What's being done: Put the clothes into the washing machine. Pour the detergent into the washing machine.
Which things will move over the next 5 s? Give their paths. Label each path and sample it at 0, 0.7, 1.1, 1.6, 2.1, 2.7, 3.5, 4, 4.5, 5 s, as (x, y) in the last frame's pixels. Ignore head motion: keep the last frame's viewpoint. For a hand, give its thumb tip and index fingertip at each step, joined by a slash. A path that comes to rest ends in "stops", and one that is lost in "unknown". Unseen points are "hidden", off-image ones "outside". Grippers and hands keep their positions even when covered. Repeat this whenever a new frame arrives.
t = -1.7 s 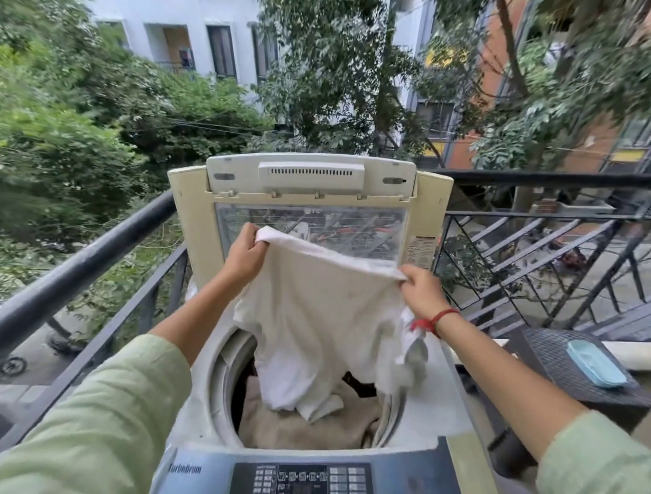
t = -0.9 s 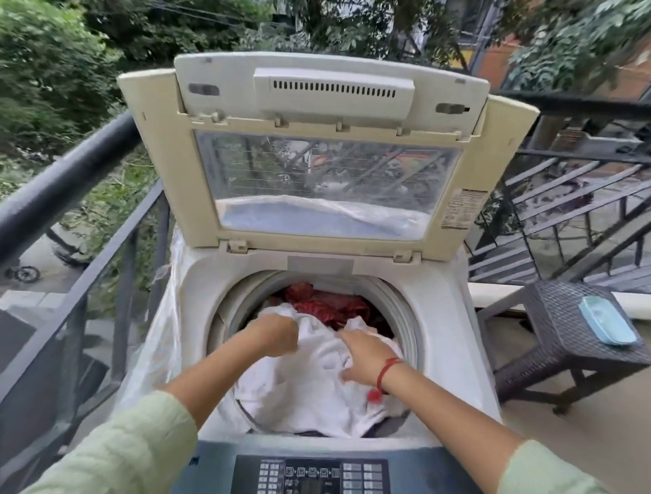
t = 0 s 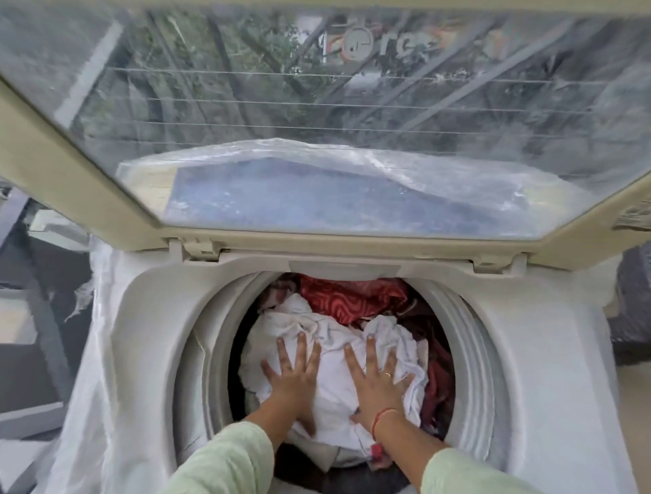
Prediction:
white garment: (334, 377) (335, 390) (337, 381) (334, 438) stops
left hand: (319, 429)/(308, 339) (317, 402)/(315, 310) (320, 386)/(316, 301) (358, 416)/(340, 362) outside outside outside outside outside outside
right hand: (353, 417)/(353, 342) (344, 416)/(357, 329) (348, 402)/(353, 321) (407, 406)/(407, 371) outside outside outside outside outside outside

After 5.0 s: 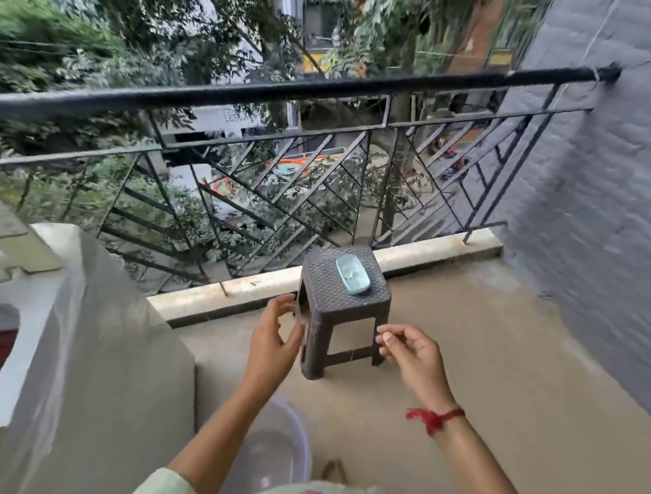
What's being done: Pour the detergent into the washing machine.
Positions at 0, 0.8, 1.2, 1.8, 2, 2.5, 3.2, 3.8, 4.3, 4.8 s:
left hand: (301, 320)/(294, 297) outside outside outside outside outside outside (290, 347)/(297, 347) (323, 274)/(329, 273) (337, 283)/(340, 278)
right hand: (383, 336)/(376, 332) (85, 418)/(65, 422) outside outside outside outside (99, 398)/(89, 390) (382, 368)/(378, 362) (383, 275)/(378, 268) (356, 273)/(355, 272)

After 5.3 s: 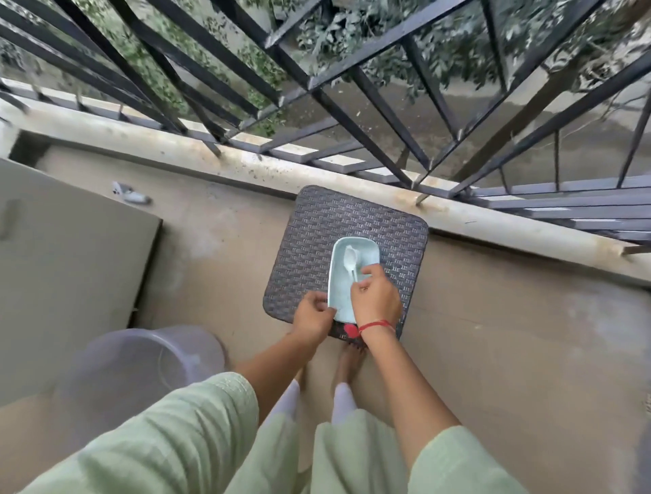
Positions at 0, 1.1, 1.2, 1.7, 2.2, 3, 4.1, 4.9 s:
light blue plastic scoop: (352, 265) (361, 293) (367, 292) (370, 313) hidden hidden hidden outside
left hand: (331, 311)/(331, 302) (315, 298)/(320, 286) (312, 299)/(318, 287) (280, 314)/(284, 299) outside unknown
right hand: (360, 284)/(361, 272) (376, 306)/(374, 296) (380, 306)/(379, 297) (375, 342)/(377, 326) unknown

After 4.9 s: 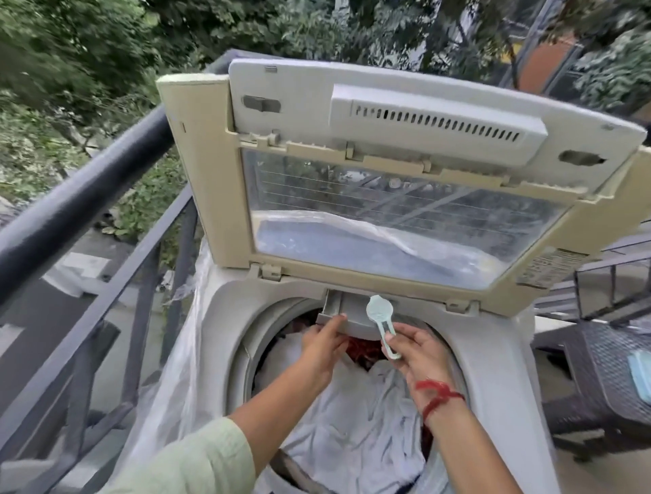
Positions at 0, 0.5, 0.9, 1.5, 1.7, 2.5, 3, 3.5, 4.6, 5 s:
light blue plastic scoop: (384, 322) (370, 311) (372, 303) (414, 330) (409, 328) (412, 306) (395, 322) outside outside outside
left hand: (346, 317)/(342, 320) (343, 322)/(341, 325) (342, 322)/(339, 325) (324, 326)/(328, 332) (315, 316)/(326, 326) (294, 289)/(323, 306) (315, 316)/(327, 322) (434, 417)/(441, 417) outside outside
right hand: (384, 336)/(388, 326) (378, 330)/(374, 320) (387, 332)/(382, 318) (399, 344)/(399, 336) (390, 336)/(391, 333) (394, 315)/(396, 308) (391, 342)/(395, 341) outside outside outside

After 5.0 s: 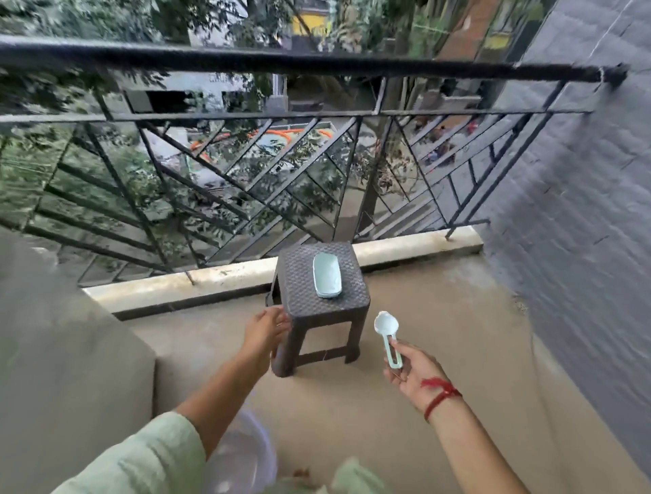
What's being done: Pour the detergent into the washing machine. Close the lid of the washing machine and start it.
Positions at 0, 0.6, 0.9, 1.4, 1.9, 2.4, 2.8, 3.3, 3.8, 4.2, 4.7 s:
light blue plastic scoop: (389, 335) (337, 265) (326, 271) (333, 271) (333, 271) hidden hidden hidden hidden hidden hidden
left hand: (277, 307)/(287, 308) (267, 275)/(270, 273) (267, 258)/(271, 257) (271, 280)/(273, 276) (175, 465)/(171, 454) outside outside outside unknown
right hand: (386, 341)/(387, 340) (336, 276)/(336, 269) (330, 276)/(327, 277) (325, 271)/(321, 269) (212, 399)/(203, 402) outside outside outside outside unknown

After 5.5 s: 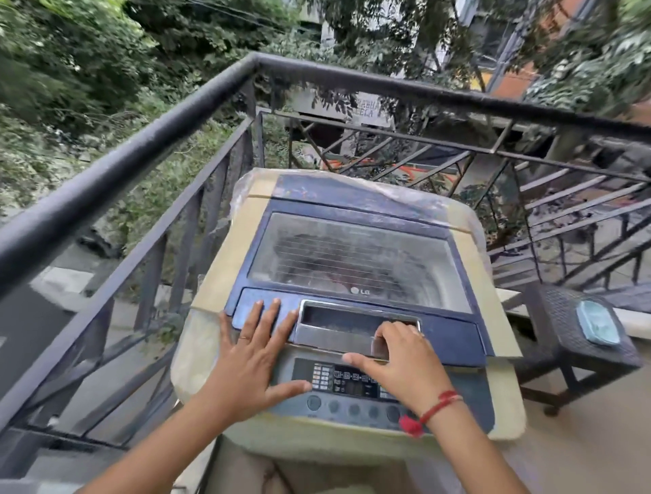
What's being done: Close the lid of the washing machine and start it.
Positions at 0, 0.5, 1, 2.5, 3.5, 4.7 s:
left hand: (310, 383)/(291, 312) (305, 400)/(291, 319) (298, 435)/(294, 331) (296, 429)/(297, 328) (297, 427)/(298, 328) (293, 423)/(296, 329)
right hand: (347, 359)/(379, 350) (348, 386)/(376, 338) (342, 405)/(392, 341) (434, 440)/(459, 388) (440, 457)/(465, 397) (312, 441)/(317, 384)

